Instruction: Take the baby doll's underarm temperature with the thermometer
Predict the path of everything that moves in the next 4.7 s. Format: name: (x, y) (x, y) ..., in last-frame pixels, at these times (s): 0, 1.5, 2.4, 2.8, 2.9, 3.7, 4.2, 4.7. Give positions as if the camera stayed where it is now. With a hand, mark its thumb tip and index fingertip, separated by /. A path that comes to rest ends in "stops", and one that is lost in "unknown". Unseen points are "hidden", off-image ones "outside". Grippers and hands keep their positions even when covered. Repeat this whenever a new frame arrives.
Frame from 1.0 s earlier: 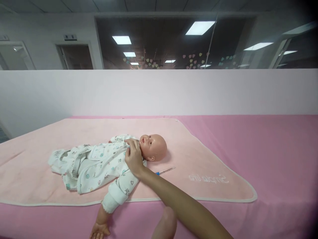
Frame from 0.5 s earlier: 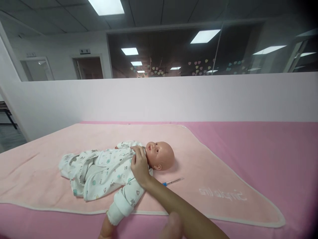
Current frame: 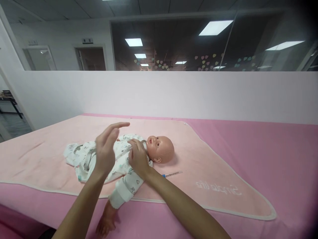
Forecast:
doll's white patterned onesie: (116, 163) (112, 166) (111, 166) (112, 166) (112, 166) (111, 167) (108, 166) (107, 167)
left hand: (122, 132)/(129, 129) (126, 151)/(129, 147) (125, 149)/(127, 144) (124, 150)/(125, 142) (124, 150)/(125, 143) (123, 149)/(125, 147) (109, 152)/(114, 147) (111, 156)/(114, 151)
right hand: (133, 151)/(127, 142) (128, 146)/(127, 147) (129, 146)/(126, 147) (128, 146)/(125, 146) (128, 146)/(125, 145) (133, 147)/(127, 141) (123, 153)/(116, 152) (115, 151)/(114, 153)

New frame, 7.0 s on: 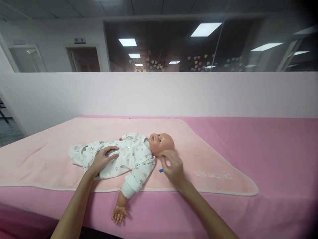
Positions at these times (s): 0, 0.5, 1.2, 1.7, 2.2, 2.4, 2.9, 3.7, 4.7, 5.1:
thermometer with blue end: (162, 171) (171, 168) (171, 169) (169, 131) (166, 128) (165, 127) (153, 138) (172, 163) (168, 166) (169, 165)
left hand: (118, 154)/(119, 149) (117, 153)/(118, 149) (117, 152)/(118, 149) (117, 152)/(118, 149) (117, 152)/(118, 149) (117, 152)/(118, 149) (117, 151)/(118, 149) (116, 151)/(117, 149) (115, 151)/(117, 149) (118, 147)/(119, 146)
right hand: (163, 156)/(158, 154) (182, 162)/(179, 163) (169, 154)/(168, 166) (171, 116)/(166, 134) unknown

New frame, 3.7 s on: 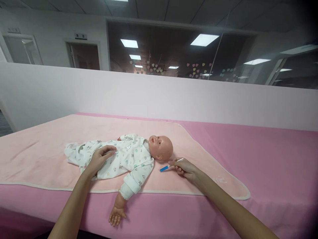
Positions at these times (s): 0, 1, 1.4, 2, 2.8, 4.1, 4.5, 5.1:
left hand: (114, 151)/(116, 149) (114, 151)/(115, 149) (117, 147)/(118, 147) (138, 145)/(140, 145) (139, 142)/(142, 142) (140, 141)/(141, 141) (121, 134)/(122, 133) (129, 148)/(129, 145)
right hand: (170, 158)/(167, 159) (167, 162)/(171, 165) (173, 158)/(176, 161) (137, 145)/(134, 142) (140, 145)/(135, 139) (142, 144)/(138, 140) (144, 145)/(138, 141) (138, 146)/(133, 144)

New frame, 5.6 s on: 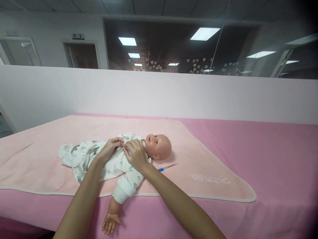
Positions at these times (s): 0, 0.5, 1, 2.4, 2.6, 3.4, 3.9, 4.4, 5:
left hand: (123, 146)/(124, 143) (122, 145)/(124, 142) (122, 145)/(124, 141) (123, 146)/(123, 142) (123, 147)/(123, 142) (123, 146)/(123, 141) (117, 144)/(119, 145) (111, 151)/(115, 142) (110, 147)/(112, 139)
right hand: (125, 149)/(123, 147) (123, 149)/(122, 149) (124, 149)/(122, 147) (124, 148)/(125, 144) (124, 148)/(125, 146) (127, 147)/(126, 147) (128, 150)/(125, 150) (108, 154)/(109, 152) (110, 152)/(109, 151)

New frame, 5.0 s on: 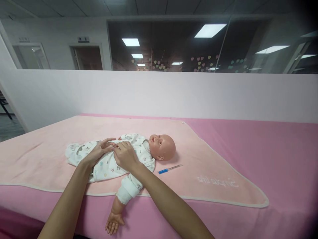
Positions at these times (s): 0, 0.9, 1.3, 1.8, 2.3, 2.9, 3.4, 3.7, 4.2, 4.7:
left hand: (114, 147)/(116, 139) (114, 147)/(116, 139) (114, 148)/(115, 140) (114, 148)/(114, 140) (113, 148)/(114, 140) (111, 152)/(114, 141) (110, 152)/(114, 141) (110, 150)/(113, 141) (112, 148)/(114, 144) (113, 148)/(114, 145)
right hand: (114, 152)/(114, 151) (114, 150)/(116, 147) (115, 150)/(117, 149) (116, 150)/(118, 149) (119, 149)/(118, 149) (120, 148)/(117, 146) (121, 147)/(117, 144) (122, 147)/(117, 143) (120, 147)/(117, 144) (120, 148)/(118, 147)

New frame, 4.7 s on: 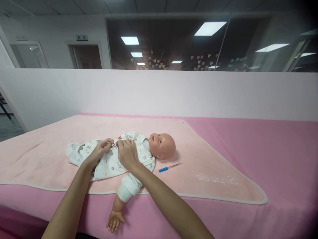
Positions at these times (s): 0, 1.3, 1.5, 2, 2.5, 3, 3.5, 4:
thermometer with blue end: (169, 167) (169, 165) (153, 144) hidden hidden hidden hidden hidden
doll's white patterned onesie: (112, 163) (118, 162) (120, 161) (119, 159) (119, 159) stops
left hand: (113, 146)/(114, 144) (142, 145)/(143, 142) (138, 137)/(138, 139) (136, 128)/(138, 131) (131, 133)/(135, 129) (131, 135)/(134, 137) (129, 140)/(134, 138) (129, 139)/(134, 134)
right hand: (120, 147)/(118, 146) (184, 159)/(179, 165) (169, 144)/(165, 148) (147, 135)/(145, 136) (145, 135)/(143, 134) (143, 137)/(140, 138) (152, 138)/(150, 140) (166, 131)/(161, 135)

